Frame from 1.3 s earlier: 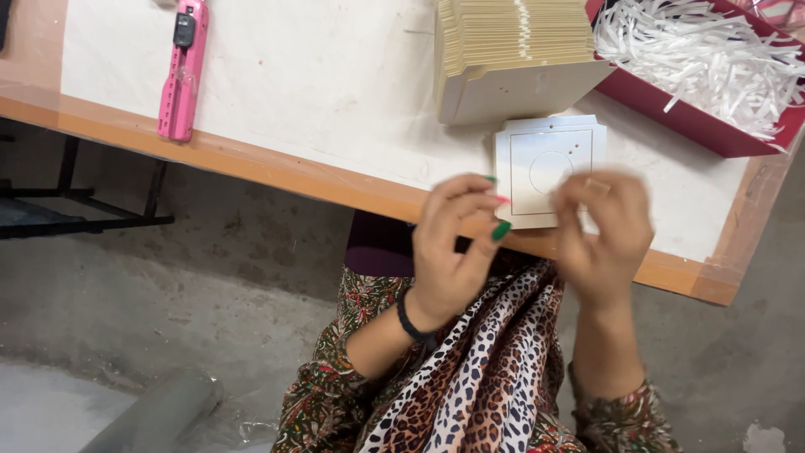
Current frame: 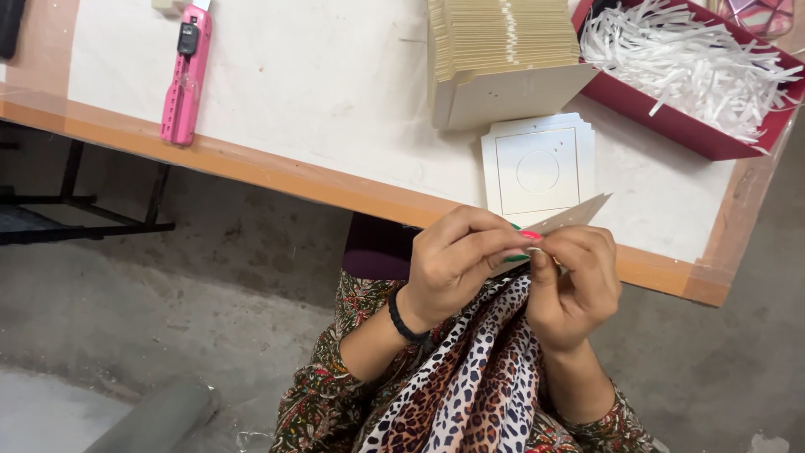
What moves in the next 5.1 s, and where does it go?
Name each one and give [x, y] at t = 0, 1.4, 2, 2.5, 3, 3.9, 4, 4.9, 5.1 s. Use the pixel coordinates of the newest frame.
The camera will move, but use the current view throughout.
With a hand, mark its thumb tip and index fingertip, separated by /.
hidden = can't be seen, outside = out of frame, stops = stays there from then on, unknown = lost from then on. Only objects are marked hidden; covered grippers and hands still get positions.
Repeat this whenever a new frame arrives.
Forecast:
cream notched-corner card: [553, 229] [561, 235] [521, 183] [510, 197] [541, 240] [538, 227] [539, 214] [545, 104] [535, 88]
short white ribbon: [535, 249] hidden [544, 250] [535, 264] [527, 277] [530, 272] [528, 270] hidden hidden
left hand: [522, 253]/[525, 233] [522, 281]/[526, 265] [535, 315]/[530, 269] [525, 263]/[508, 252] [511, 272]/[509, 266] [519, 269]/[514, 256] [519, 268]/[513, 256] [521, 253]/[521, 230] [513, 247]/[515, 229]
right hand: [533, 242]/[542, 241] [563, 255]/[562, 258] [564, 263]/[558, 256] [534, 280]/[539, 264] [544, 280]/[543, 275] [520, 303]/[538, 270] [519, 291]/[539, 266] [618, 95]/[623, 97] [556, 82]/[564, 76]

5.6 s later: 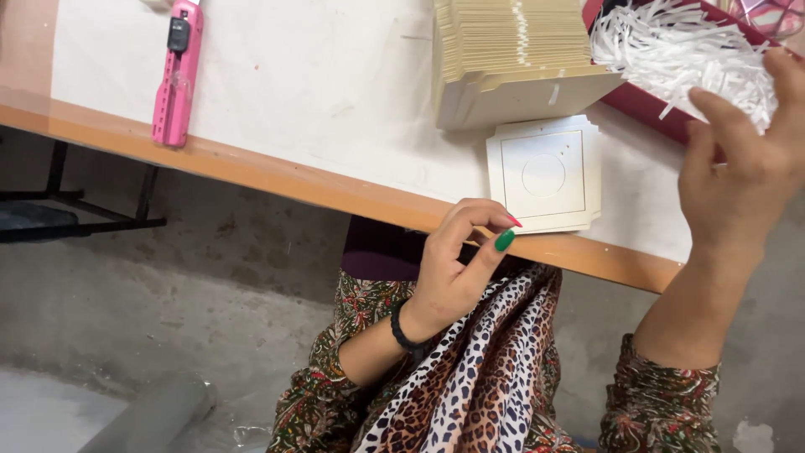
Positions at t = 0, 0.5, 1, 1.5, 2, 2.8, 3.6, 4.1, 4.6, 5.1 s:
cream notched-corner card: [543, 175] [543, 175] [543, 175] [543, 175] [543, 175] [543, 174] [563, 231] [577, 226] [552, 234] [583, 224]
short white ribbon: hidden [605, 237] [579, 247] [551, 258] [533, 254] [559, 138] [577, 241] [570, 241] [564, 241] [561, 243]
left hand: [506, 237]/[508, 221] [519, 240]/[525, 221] [540, 279]/[544, 264] [530, 270]/[534, 253] [519, 265]/[521, 254] [529, 235]/[510, 167] [520, 218]/[538, 199] [526, 245]/[527, 234] [524, 252]/[528, 226] [525, 265]/[534, 251]
right hand: [712, 141]/[704, 100] [638, 220]/[636, 211] [543, 263]/[539, 251] [547, 259]/[584, 253] [518, 270]/[528, 251] [570, 145]/[578, 144] [573, 235]/[576, 234] [529, 239]/[547, 233] [566, 243]/[570, 242] [574, 243]/[574, 248]

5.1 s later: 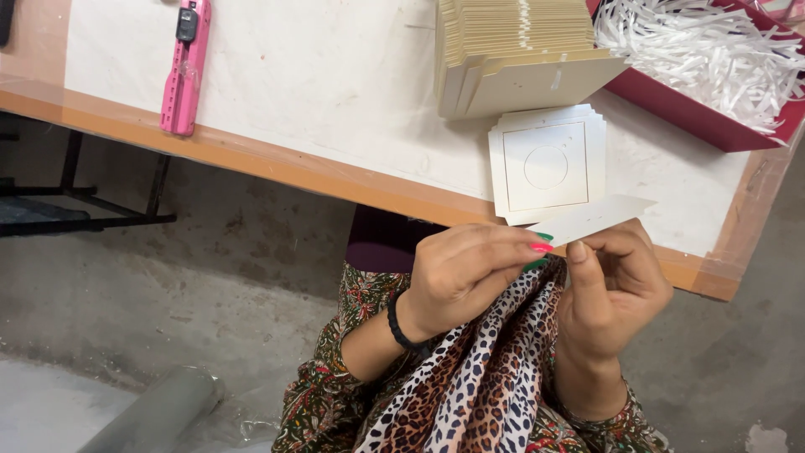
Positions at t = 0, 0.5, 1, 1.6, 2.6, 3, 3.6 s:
cream notched-corner card: [585, 220] [544, 175] [516, 189] [557, 212] [569, 222] [554, 87] [566, 101]
short white ribbon: [564, 241] [560, 242] [552, 256] [541, 272] hidden hidden hidden
left hand: [528, 263]/[537, 249] [533, 274]/[543, 253] [535, 252]/[529, 244] [523, 270]/[518, 252] [521, 253]/[518, 223] [502, 239]/[500, 208] [496, 240]/[494, 208]
right hand: [578, 241]/[578, 246] [573, 246]/[567, 241] [558, 265]/[553, 257] [564, 275]/[562, 270] [610, 212]/[620, 207] [610, 98]/[608, 83] [720, 81]/[733, 70]

